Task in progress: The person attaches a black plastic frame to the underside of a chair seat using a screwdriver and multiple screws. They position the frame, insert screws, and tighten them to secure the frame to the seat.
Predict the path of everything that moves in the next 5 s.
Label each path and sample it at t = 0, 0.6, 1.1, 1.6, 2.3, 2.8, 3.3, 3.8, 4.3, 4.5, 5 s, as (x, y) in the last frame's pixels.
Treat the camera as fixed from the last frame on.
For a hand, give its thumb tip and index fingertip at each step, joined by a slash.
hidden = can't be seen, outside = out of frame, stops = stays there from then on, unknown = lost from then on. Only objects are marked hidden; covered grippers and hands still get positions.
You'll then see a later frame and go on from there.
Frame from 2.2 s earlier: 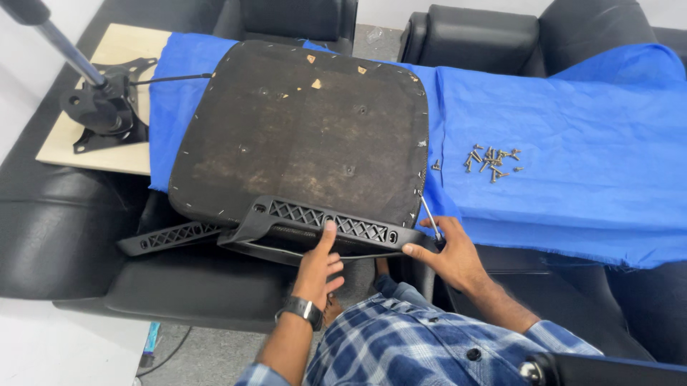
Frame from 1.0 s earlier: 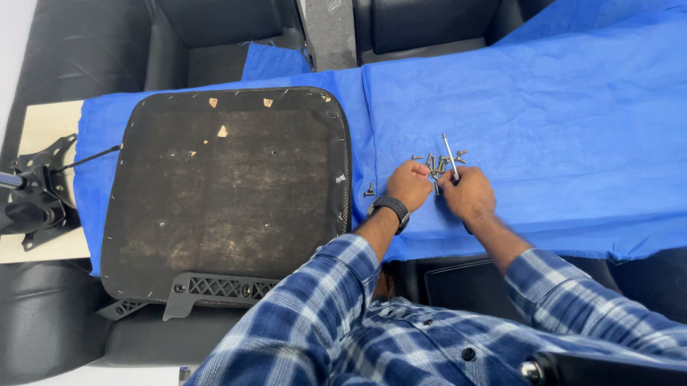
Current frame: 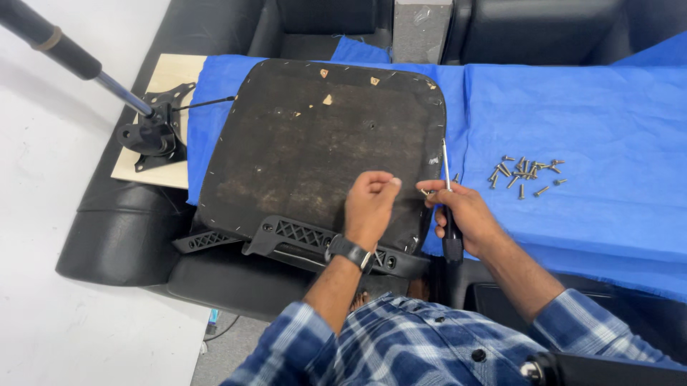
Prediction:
black-handled screwdriver: (449, 199) (301, 191) (272, 196) (272, 201) (272, 204) (277, 196) (290, 208) (243, 191) (237, 193) (216, 203) (217, 203)
black plastic armrest frame: (320, 246) (329, 240) (322, 235) (323, 234) (325, 234) stops
metal screw: (426, 193) (290, 208) (268, 211) (269, 210) hidden hidden (265, 207) (253, 214) stops
left hand: (396, 182)/(390, 180) (294, 213)/(297, 225) (291, 215)/(299, 218) (292, 214)/(299, 218) (287, 213)/(299, 220) stops
right hand: (432, 196)/(421, 188) (281, 203)/(281, 198) (266, 212)/(267, 204) (266, 216)/(268, 208) (263, 215)/(264, 208) (265, 212)/(279, 195) (290, 216)/(292, 206) (246, 185)/(242, 142) (239, 184)/(227, 140) (218, 192)/(194, 149) (213, 190)/(208, 165)

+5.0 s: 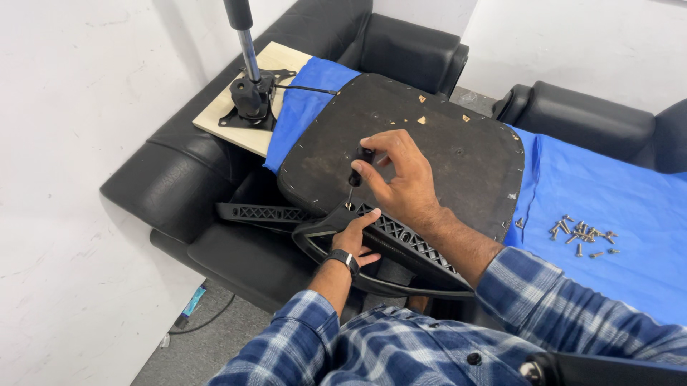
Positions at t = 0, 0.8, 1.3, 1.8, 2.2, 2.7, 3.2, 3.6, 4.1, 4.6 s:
black-handled screwdriver: (355, 177) (353, 177) (354, 168) (359, 164) (363, 159) (339, 169) (340, 166) (350, 168) (348, 171) (347, 176)
black plastic armrest frame: (399, 246) (396, 243) (387, 244) (391, 243) (388, 244) (381, 247) (389, 249) (392, 247) (384, 247) (385, 245)
left hand: (377, 211)/(369, 225) (374, 213)/(368, 224) (372, 214)/(373, 225) (363, 201)/(366, 227) (372, 213)/(368, 231) stops
right hand: (357, 165)/(364, 142) (361, 171)/(359, 148) (352, 170)/(354, 149) (355, 171)/(353, 149) (357, 158)/(361, 137) (338, 161)/(346, 138) (341, 165)/(344, 140) (348, 164)/(350, 140) (350, 160)/(352, 136) (352, 162)/(356, 138)

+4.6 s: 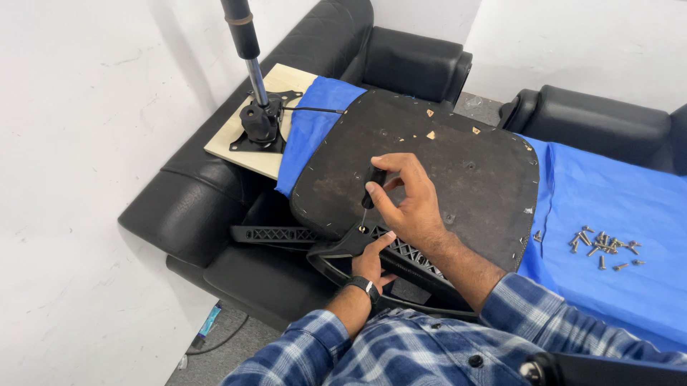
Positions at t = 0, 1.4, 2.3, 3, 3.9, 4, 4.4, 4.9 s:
right hand: (372, 186)/(376, 162) (369, 188)/(376, 165) (379, 187)/(387, 167) (382, 184)/(387, 164) (387, 185)/(386, 166) stops

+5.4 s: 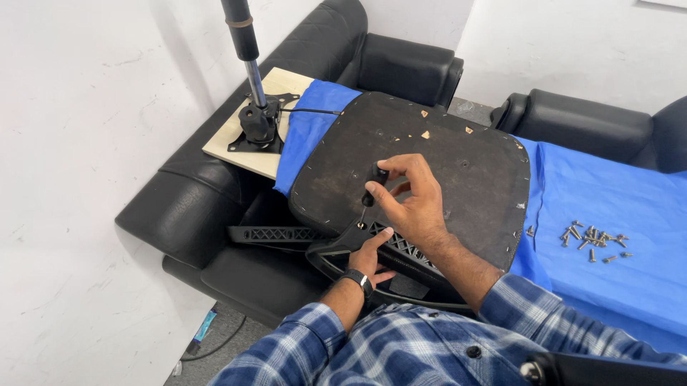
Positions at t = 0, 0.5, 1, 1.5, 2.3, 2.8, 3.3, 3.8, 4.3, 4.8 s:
left hand: (390, 230)/(386, 239) (390, 230)/(386, 240) (390, 229)/(387, 239) (391, 230)/(388, 240) (389, 229)/(386, 238) (391, 230)/(376, 235) (395, 232)/(374, 238) (382, 224)/(362, 249) (394, 226)/(374, 241) (394, 228)/(373, 246)
right hand: (372, 186)/(383, 166) (373, 186)/(385, 167) (371, 190)/(385, 167) (376, 188)/(383, 162) (378, 187)/(388, 163) (381, 183)/(393, 160) (395, 197)/(403, 176) (379, 193)/(378, 167) (377, 183)/(383, 157) (378, 179)/(380, 157)

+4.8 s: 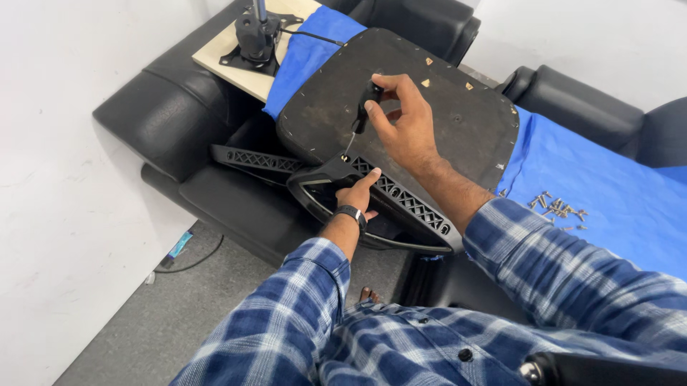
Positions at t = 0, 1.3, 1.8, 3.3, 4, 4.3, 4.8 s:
black-handled screwdriver: (360, 123) (362, 120) (352, 118) (322, 118) stops
left hand: (378, 171)/(355, 189) (379, 171)/(354, 190) (379, 172)/(356, 190) (380, 172)/(370, 186) (352, 208)/(351, 214) (308, 250)/(307, 259) (253, 328)/(250, 338)
right hand: (369, 106)/(375, 82) (373, 92)/(388, 77) (357, 92)/(366, 74) (365, 123)/(367, 100) (345, 165)/(332, 172) (353, 203)/(348, 212) (328, 263)/(333, 261)

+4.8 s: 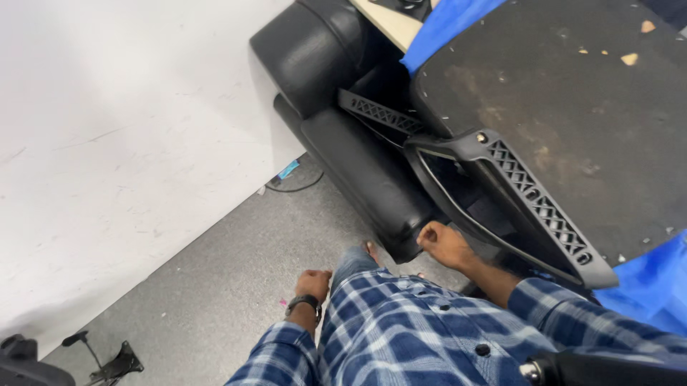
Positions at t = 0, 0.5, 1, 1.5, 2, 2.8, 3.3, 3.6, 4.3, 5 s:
black-handled screwdriver: (481, 88) (481, 88) (380, 76) (382, 77) (381, 91) (380, 151) (460, 216) (529, 192) (533, 114) (533, 79)
left hand: (329, 271)/(324, 277) (352, 134)/(348, 133) (389, 105)/(387, 93) (377, 117)/(381, 104) (390, 99)/(385, 111) (394, 190)/(384, 180) (457, 216)/(455, 212) (463, 184)/(457, 183) (481, 156)/(479, 140) (476, 150)/(454, 132)
right hand: (418, 240)/(424, 240) (372, 159)/(375, 154) (404, 96)/(402, 97) (410, 99)/(407, 109) (389, 97)/(381, 98) (391, 179)/(379, 179) (465, 225)/(465, 209) (537, 185)/(563, 161) (557, 101)/(591, 63) (529, 85)/(541, 46)

